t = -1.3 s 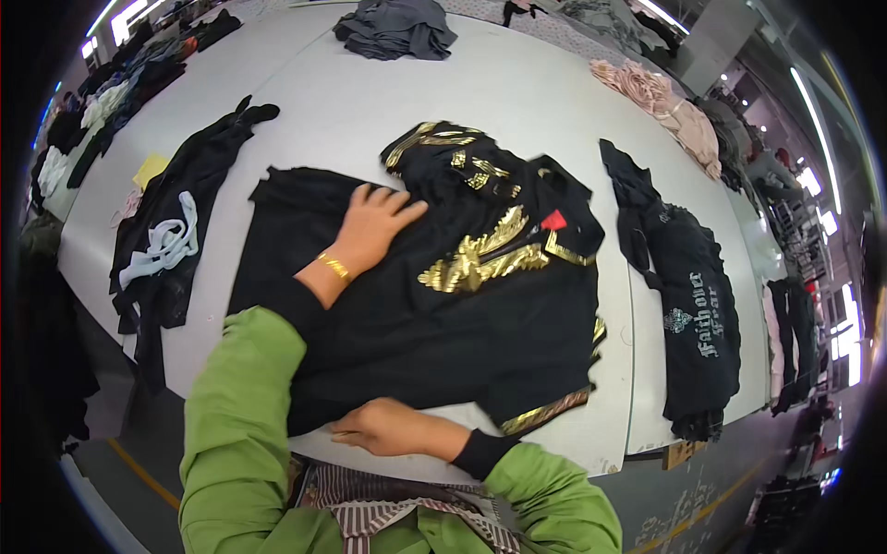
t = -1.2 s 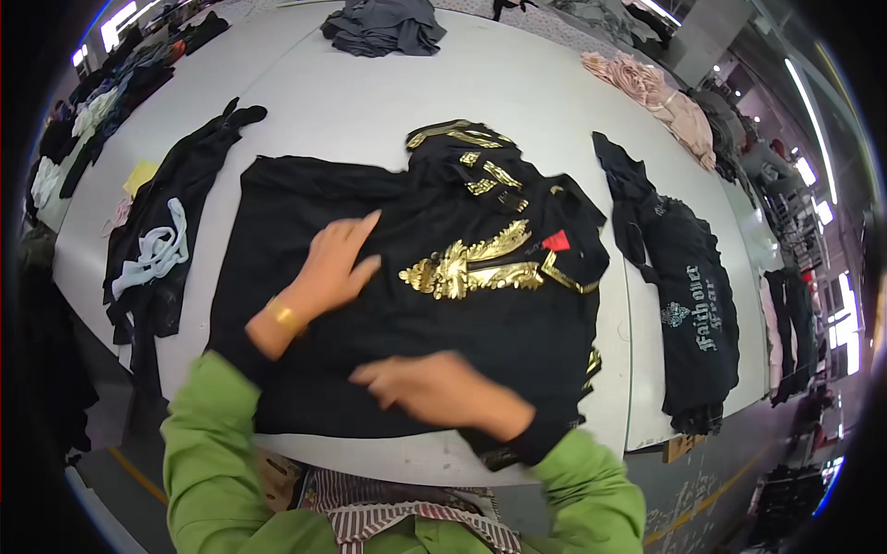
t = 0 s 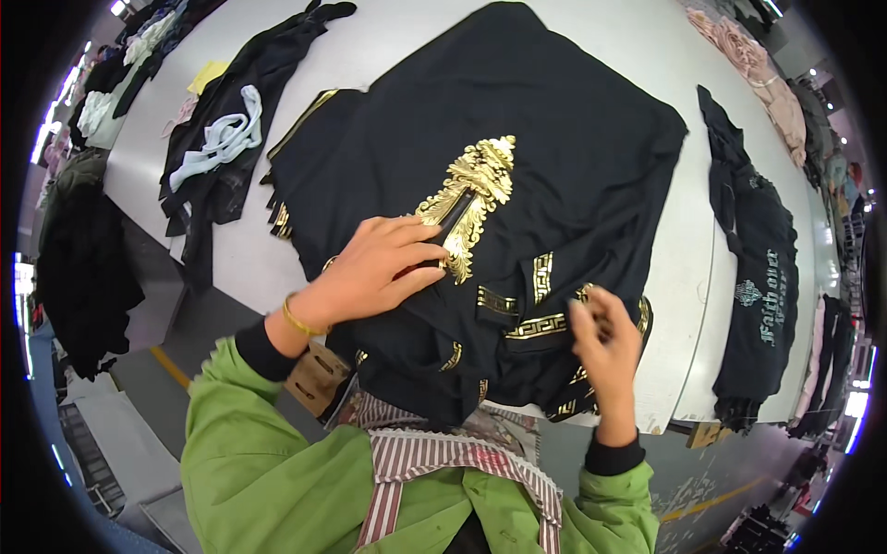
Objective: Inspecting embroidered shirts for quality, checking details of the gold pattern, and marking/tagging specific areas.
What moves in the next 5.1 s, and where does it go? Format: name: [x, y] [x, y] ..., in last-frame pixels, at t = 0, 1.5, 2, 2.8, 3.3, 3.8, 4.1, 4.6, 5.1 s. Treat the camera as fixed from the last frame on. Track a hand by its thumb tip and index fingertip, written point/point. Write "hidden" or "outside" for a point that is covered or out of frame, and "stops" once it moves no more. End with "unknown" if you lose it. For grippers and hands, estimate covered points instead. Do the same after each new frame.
stack of black polo shirts with gold trim: [485, 222] [483, 257] [514, 178] [528, 161] [537, 134] [520, 125] [528, 121] stops
black polo shirt with gold embroidery: hidden hidden hidden [528, 161] [536, 140] [521, 129] [513, 125] [511, 196] [513, 187]
metal thread snips: hidden hidden hidden hidden [709, 227] [705, 238] [702, 244] [645, 289] [609, 268]
left hand: [432, 281]/[439, 256] [313, 341]/[319, 297] [358, 143]/[365, 121] [521, 77]/[527, 57] [379, 131]/[373, 104] [372, 122]/[366, 104] [331, 142]/[332, 130] [446, 157]/[468, 142] [522, 104]/[528, 105]
right hand: [574, 310]/[580, 299] [631, 395]/[629, 368] [692, 262]/[679, 258] [650, 175]/[646, 151] [688, 209]/[691, 203] [656, 198]/[662, 207] [682, 235]/[687, 243] [627, 280]/[632, 284] [604, 260]/[603, 252]

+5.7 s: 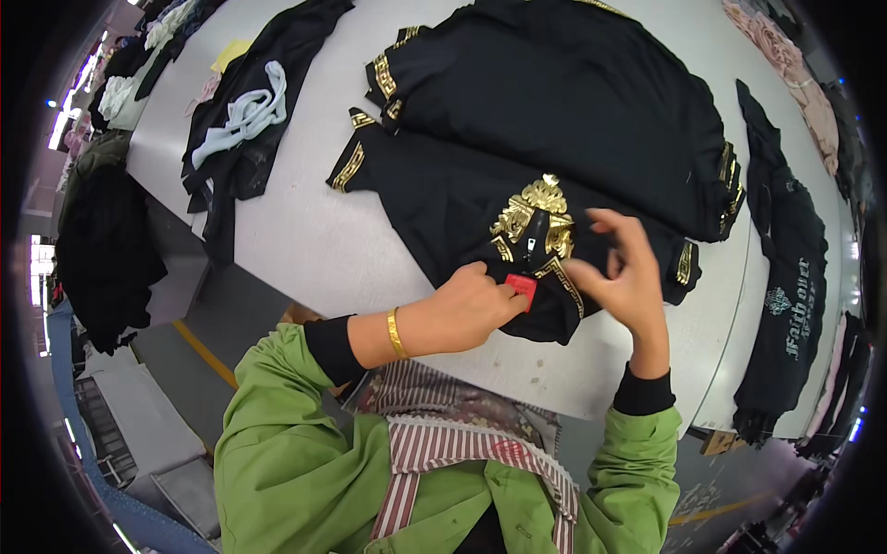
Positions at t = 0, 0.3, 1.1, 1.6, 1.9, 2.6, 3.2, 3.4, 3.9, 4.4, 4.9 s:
black polo shirt with gold embroidery: [520, 222] [510, 230] [524, 218] [529, 210] [525, 219] [538, 229] [514, 244] [520, 236] [520, 221] [519, 229] [520, 242]
metal thread snips: [618, 259] [620, 243] [623, 204] [606, 235] [594, 256] [608, 301] [595, 317] [609, 306] [573, 271] [576, 293] [579, 311]
left hand: [495, 308]/[516, 296] [499, 317]/[500, 314] [540, 170]/[550, 169] [521, 160]/[533, 154] [515, 173]/[519, 165] [525, 234]/[513, 203] [470, 268]/[481, 272] [496, 259]/[501, 245] [521, 252]/[533, 249] [527, 262]/[539, 254] [484, 306]/[450, 309]
right hand: [575, 263]/[593, 225] [548, 311]/[551, 269] [599, 204]/[601, 188] [551, 287]/[544, 271] [564, 248]/[569, 230] [588, 283]/[578, 283] [574, 298]/[560, 306] [579, 288]/[565, 293] [575, 273]/[580, 258] [579, 282]/[583, 260] [565, 316]/[561, 307]

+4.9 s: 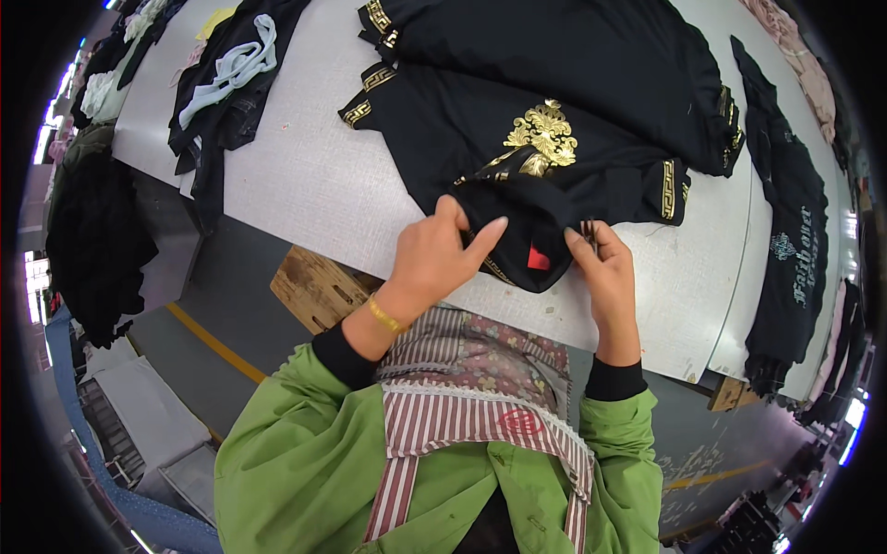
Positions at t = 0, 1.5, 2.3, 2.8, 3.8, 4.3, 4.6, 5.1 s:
black polo shirt with gold embroidery: [524, 163] [511, 190] [510, 184] [516, 183] [518, 181] [520, 180] [518, 182] [525, 199]
metal thread snips: [589, 235] [587, 312] [495, 283] [494, 275] [485, 281] [528, 265] [582, 292] [561, 340]
left hand: [489, 231]/[454, 236] [439, 271]/[460, 254] [452, 287]/[467, 273] [453, 292]/[470, 278] [455, 292]/[472, 268] [453, 291]/[468, 270] [459, 290]/[458, 285] [441, 314]/[435, 319]
right hand: [576, 241]/[570, 233] [579, 315]/[572, 294] [490, 298]/[492, 291] [480, 287]/[483, 276] [479, 289]/[485, 278] [547, 270]/[530, 261] [566, 285]/[570, 281] [555, 331]/[566, 328]

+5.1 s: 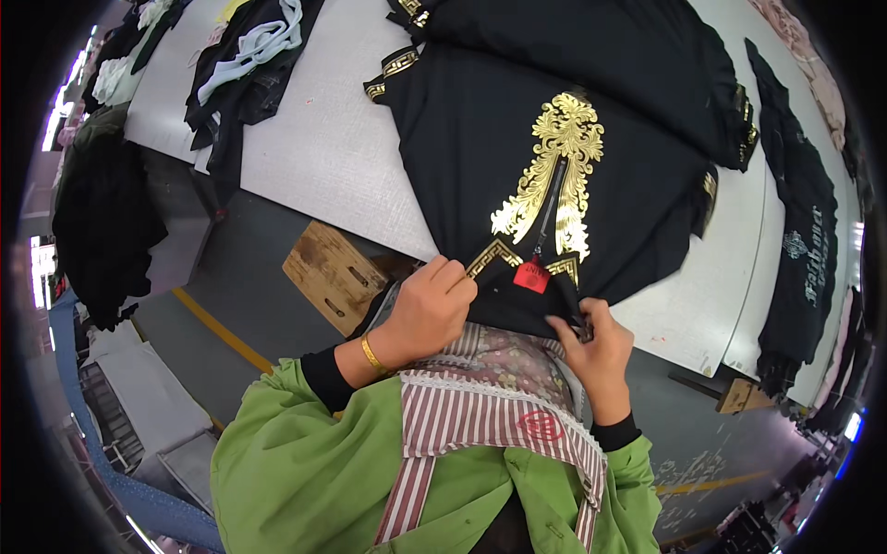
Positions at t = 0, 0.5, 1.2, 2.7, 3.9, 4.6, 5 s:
black polo shirt with gold embroidery: [552, 180] [551, 176] [549, 180] [572, 169] [558, 162] [559, 155] [568, 153]
metal thread snips: [583, 325] [560, 302] hidden [738, 276] [656, 258] [711, 239] [678, 209]
left hand: [463, 294]/[458, 297] [489, 266]/[494, 255] [464, 282]/[476, 275] [541, 254]/[561, 235] [625, 191]/[643, 173] [645, 189]/[640, 200] [653, 183]/[657, 194]
right hand: [578, 316]/[590, 313] [559, 307]/[557, 284] [558, 320]/[554, 302] [723, 255]/[720, 261] [644, 249]/[644, 246] [693, 223]/[688, 225] [665, 209]/[680, 194]

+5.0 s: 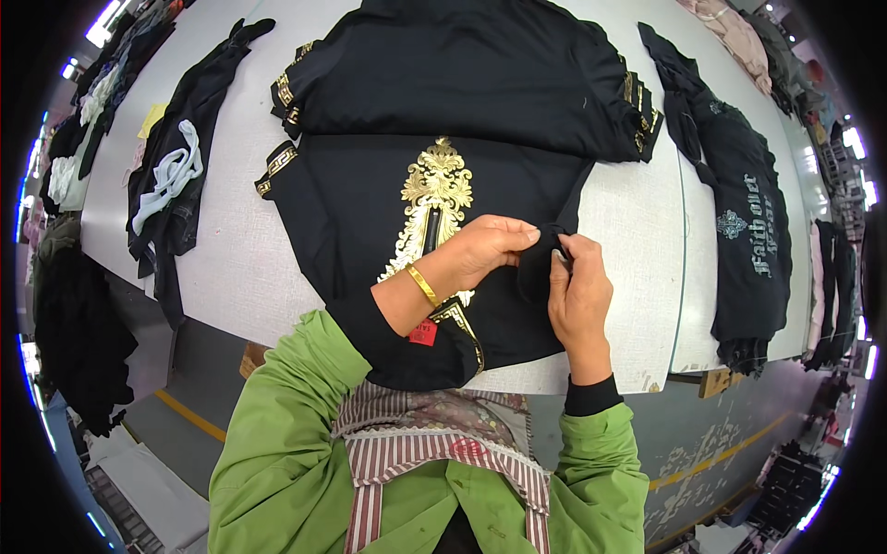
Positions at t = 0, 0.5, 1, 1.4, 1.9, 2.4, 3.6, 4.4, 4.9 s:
black polo shirt with gold embroidery: [437, 235] [433, 234] [436, 232] [451, 247] [453, 238] [438, 244] [429, 245] [435, 232] [435, 232]
metal thread snips: [564, 255] [555, 247] [565, 321] [658, 310] [641, 271] [505, 332] [516, 355] [525, 328] [520, 329]
left hand: [532, 236]/[540, 244] [531, 238]/[540, 240] [545, 200]/[550, 199] [487, 167]/[486, 174] [205, 257]/[204, 257] [342, 326]/[344, 315] [353, 341]/[365, 332] [340, 293]/[349, 278] [348, 297]/[357, 276]
right hand: [549, 259]/[563, 238] [554, 257]/[560, 242] [555, 322]/[558, 308] [653, 293]/[661, 282] [627, 264]/[635, 244] [488, 338]/[488, 328] [482, 363]/[481, 347] [517, 312]/[502, 304] [508, 317]/[494, 306]

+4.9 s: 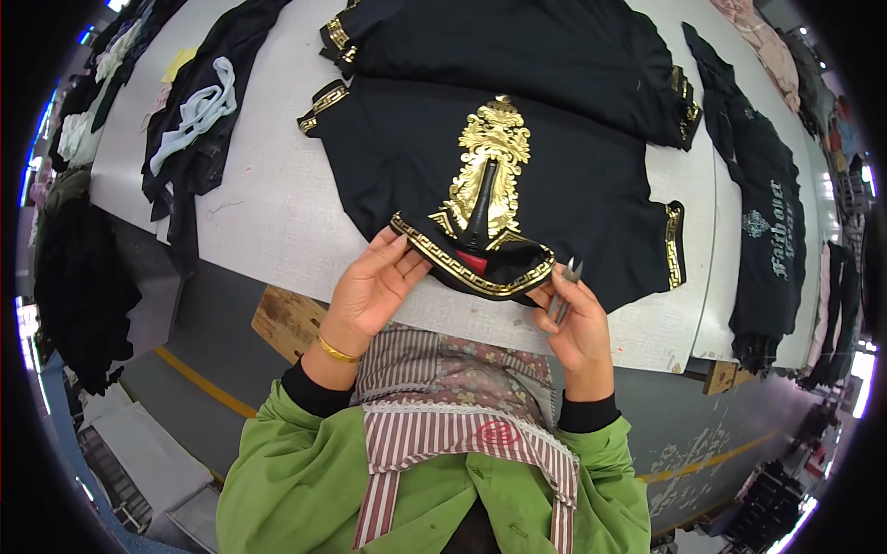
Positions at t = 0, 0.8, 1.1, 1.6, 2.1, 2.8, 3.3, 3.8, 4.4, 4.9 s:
black polo shirt with gold embroidery: [492, 183] [483, 185] [480, 184] [478, 193] [482, 196] [473, 191] [478, 191] stops
metal thread snips: [565, 289] [568, 290] [560, 292] [559, 294] [566, 300] [532, 296] [514, 273] [531, 273] [558, 249] [547, 233]
left hand: [392, 242]/[403, 221] [406, 248]/[414, 224] [401, 251]/[407, 233] [394, 266]/[381, 239] [446, 355]/[454, 347] [302, 145]/[309, 144] [453, 258]/[444, 235] [433, 232]/[434, 224] [424, 235]/[426, 221] [470, 239]/[478, 238]
right hand: [555, 277]/[542, 264] [559, 273]/[548, 263] [563, 273]/[553, 261] [556, 283]/[543, 278] [537, 291]/[546, 276] [511, 294]/[516, 273] [498, 278]/[503, 258] [507, 270]/[506, 255] [526, 251]/[523, 241] [534, 237]/[539, 223]

